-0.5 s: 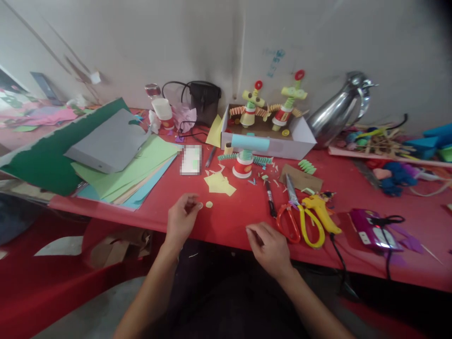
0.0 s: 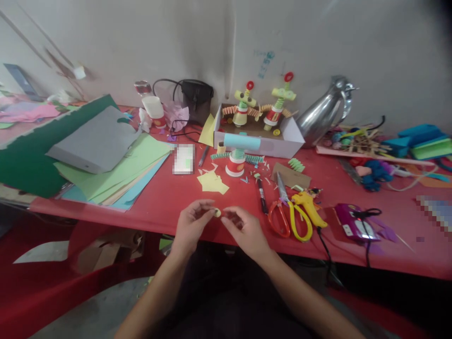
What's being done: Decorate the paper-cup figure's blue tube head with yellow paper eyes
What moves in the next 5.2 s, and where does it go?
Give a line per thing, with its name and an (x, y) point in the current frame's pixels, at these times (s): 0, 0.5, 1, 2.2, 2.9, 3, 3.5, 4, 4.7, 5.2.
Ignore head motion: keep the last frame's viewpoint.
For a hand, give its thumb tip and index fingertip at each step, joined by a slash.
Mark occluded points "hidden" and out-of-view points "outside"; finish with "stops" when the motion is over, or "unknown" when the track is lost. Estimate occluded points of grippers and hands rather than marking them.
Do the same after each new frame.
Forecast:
small yellow paper circle: (218, 213) (229, 201) (233, 206) (237, 208) (237, 208) (237, 208) (237, 208) (237, 210) (232, 203) (227, 197)
small yellow paper circle: (202, 203) (203, 203) (224, 204) (224, 206) (224, 207) (224, 207) (224, 207) (224, 205) (226, 205) (221, 194)
left hand: (217, 210)/(215, 204) (201, 201)/(200, 199) (224, 203)/(223, 200) (222, 223)/(227, 208) (222, 224)/(228, 209) (223, 224)/(229, 209) (216, 207)/(218, 204) (225, 205)/(224, 202) (228, 205)/(224, 202) (222, 195)/(218, 193)
right hand: (224, 219)/(222, 215) (241, 213)/(233, 204) (231, 220)/(232, 206) (240, 222)/(237, 210) (237, 225)/(232, 211) (237, 225)/(231, 210) (243, 212)/(239, 206) (239, 211)/(236, 207) (238, 215)/(236, 214) (229, 197)/(231, 199)

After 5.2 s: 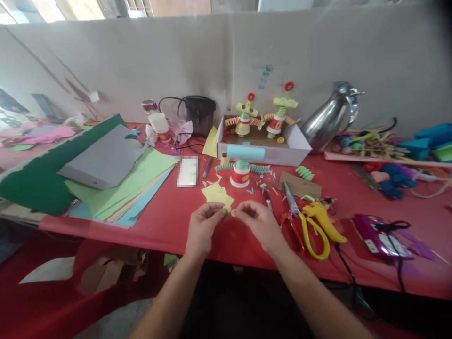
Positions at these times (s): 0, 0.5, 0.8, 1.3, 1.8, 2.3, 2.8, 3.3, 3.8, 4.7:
small yellow paper circle: (233, 213) (229, 192) (230, 192) (230, 195) (228, 199) (229, 202) (229, 202) (229, 203) (225, 203) (223, 203)
small yellow paper circle: (227, 208) (227, 192) (228, 193) (228, 195) (223, 198) (228, 202) (227, 203) (227, 204) (225, 204) (222, 203)
left hand: (228, 210)/(224, 207) (228, 193)/(225, 189) (229, 197)/(225, 189) (227, 198)/(222, 189) (223, 201)/(219, 195) (228, 203)/(221, 196) (229, 205)/(225, 203) (228, 204)/(225, 203) (224, 202)/(221, 203) (220, 200)/(219, 200)
right hand: (235, 211)/(238, 214) (231, 192)/(231, 194) (232, 194)/(232, 195) (232, 199)/(230, 198) (234, 204)/(230, 201) (230, 207)/(233, 208) (230, 205)/(233, 207) (230, 206)/(232, 207) (249, 212)/(247, 207) (287, 230)/(286, 225)

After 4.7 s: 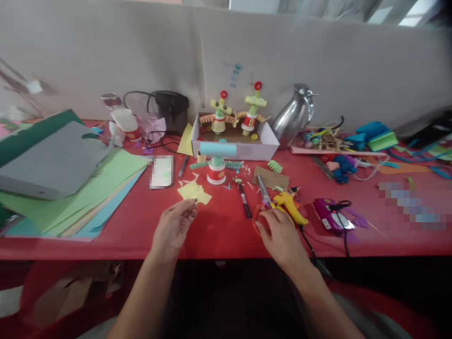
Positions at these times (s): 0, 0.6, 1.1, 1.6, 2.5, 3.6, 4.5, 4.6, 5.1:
scissors with red and yellow handles: (268, 204) (273, 213) (248, 270) (243, 269) (235, 266) (240, 265) (243, 231) (242, 234) (249, 252)
small yellow paper circle: (195, 202) (189, 207) (209, 206) (215, 208) (213, 211) (208, 214) (227, 232) (226, 235) (210, 228)
small yellow paper circle: (195, 202) (189, 207) (209, 206) (215, 208) (213, 211) (208, 214) (227, 232) (226, 235) (210, 228)
left hand: (193, 199)/(192, 200) (187, 206)/(187, 206) (209, 206)/(206, 207) (217, 208)/(213, 210) (213, 209)/(210, 211) (209, 212)/(204, 216) (228, 233)/(225, 233) (228, 235)/(224, 234) (212, 223)/(211, 225)
right hand: (259, 220)/(257, 216) (274, 222)/(279, 208) (261, 282)/(237, 262) unknown

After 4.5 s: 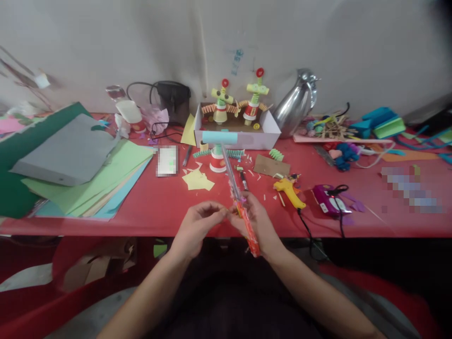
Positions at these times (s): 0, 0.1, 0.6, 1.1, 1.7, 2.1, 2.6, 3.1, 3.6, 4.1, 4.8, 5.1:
scissors with red and yellow handles: (240, 205) (240, 207) (247, 224) (245, 227) (245, 200) (244, 196) (247, 208) (230, 228) (228, 228) (233, 222) (232, 225) (233, 228)
small yellow paper circle: (228, 211) (227, 214) (213, 207) (207, 208) (224, 201) (225, 206) (213, 197) (213, 192) (214, 192) (206, 190) (203, 192) (203, 192)
small yellow paper circle: (228, 211) (227, 214) (213, 207) (207, 208) (224, 201) (225, 206) (213, 196) (213, 192) (213, 192) (205, 190) (202, 192) (202, 192)
left hand: (228, 211)/(226, 212) (228, 213)/(225, 213) (214, 202)/(214, 205) (212, 205)/(212, 206) (222, 200)/(222, 202) (226, 206)/(224, 207) (213, 194)/(211, 195) (213, 191)/(212, 193) (215, 190)/(214, 192) (202, 191)/(203, 189) (201, 192)/(201, 187) (199, 193)/(200, 192)
right hand: (223, 216)/(234, 198) (222, 217)/(232, 199) (235, 243)/(241, 211) (242, 239)/(241, 217) (225, 204)/(234, 196) (226, 208)/(235, 195) (236, 212)/(236, 212) (228, 229)/(226, 238) (223, 230)/(224, 237) (227, 234)/(234, 211) (230, 233)/(231, 212) (228, 237)/(231, 213)

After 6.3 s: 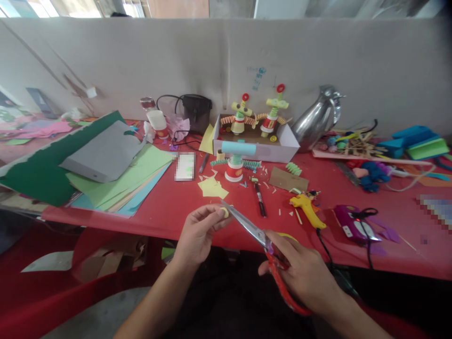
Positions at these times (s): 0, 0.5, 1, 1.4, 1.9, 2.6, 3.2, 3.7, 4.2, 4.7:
scissors with red and yellow handles: (270, 248) (278, 212) (283, 204) stops
yellow hot glue gun: (307, 209) (307, 209) (307, 209) (307, 209) (307, 209) (307, 209) (303, 206) (320, 199) (334, 195) (298, 216)
small yellow paper circle: (225, 213) (220, 209) (224, 201) (226, 203) (235, 202) (211, 217) stops
small yellow paper circle: (225, 213) (221, 209) (225, 201) (226, 203) (217, 202) (205, 200) (200, 201) (210, 201) (212, 208) (214, 215)
left hand: (224, 210)/(222, 212) (224, 205)/(222, 207) (226, 203)/(223, 201) (228, 205)/(231, 200) (223, 205)/(227, 203) (206, 199)/(205, 198) (199, 200)/(197, 201) (206, 201)/(207, 202) (238, 215)/(244, 215) (238, 228)/(240, 221)
right hand: (269, 256)/(262, 233) (281, 221)/(281, 210) (284, 214)/(286, 203) (241, 204)/(239, 199) (236, 201)/(238, 198) (258, 210)/(254, 211) (307, 211)/(308, 202) (319, 208)/(329, 194) (326, 206)/(325, 202) (291, 228)/(291, 236)

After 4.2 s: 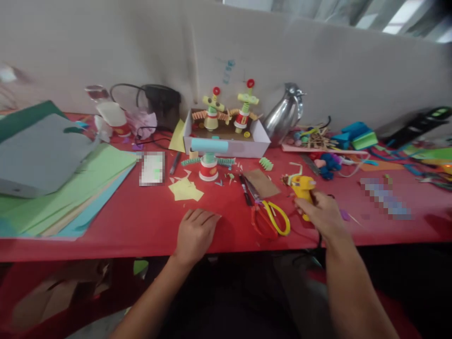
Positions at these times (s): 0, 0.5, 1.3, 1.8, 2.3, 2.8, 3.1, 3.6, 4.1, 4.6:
yellow hot glue gun: (303, 189) (272, 215) (246, 222) (243, 221) (241, 219) (264, 202) (282, 183) (277, 188) (279, 192) (279, 192)
small yellow paper circle: (187, 225) (187, 225) (223, 222) (223, 221) (222, 220) (223, 221) (222, 222) (226, 236) (231, 248) (231, 248)
left hand: (215, 220)/(221, 218) (216, 233)/(218, 225) (218, 233)/(219, 225) (218, 233)/(219, 225) (217, 233)/(219, 225) (217, 233)/(219, 225) (219, 230)/(219, 223) (224, 251)/(225, 238) (220, 256)/(231, 252) (224, 254)/(229, 255)
right hand: (297, 200)/(295, 197) (267, 227)/(267, 235) (242, 228)/(252, 244) (241, 228)/(246, 239) (240, 226)/(242, 233) (257, 209)/(259, 207) (277, 186)/(286, 181) (277, 191)/(284, 183) (240, 256)/(236, 251) (238, 256)/(237, 252)

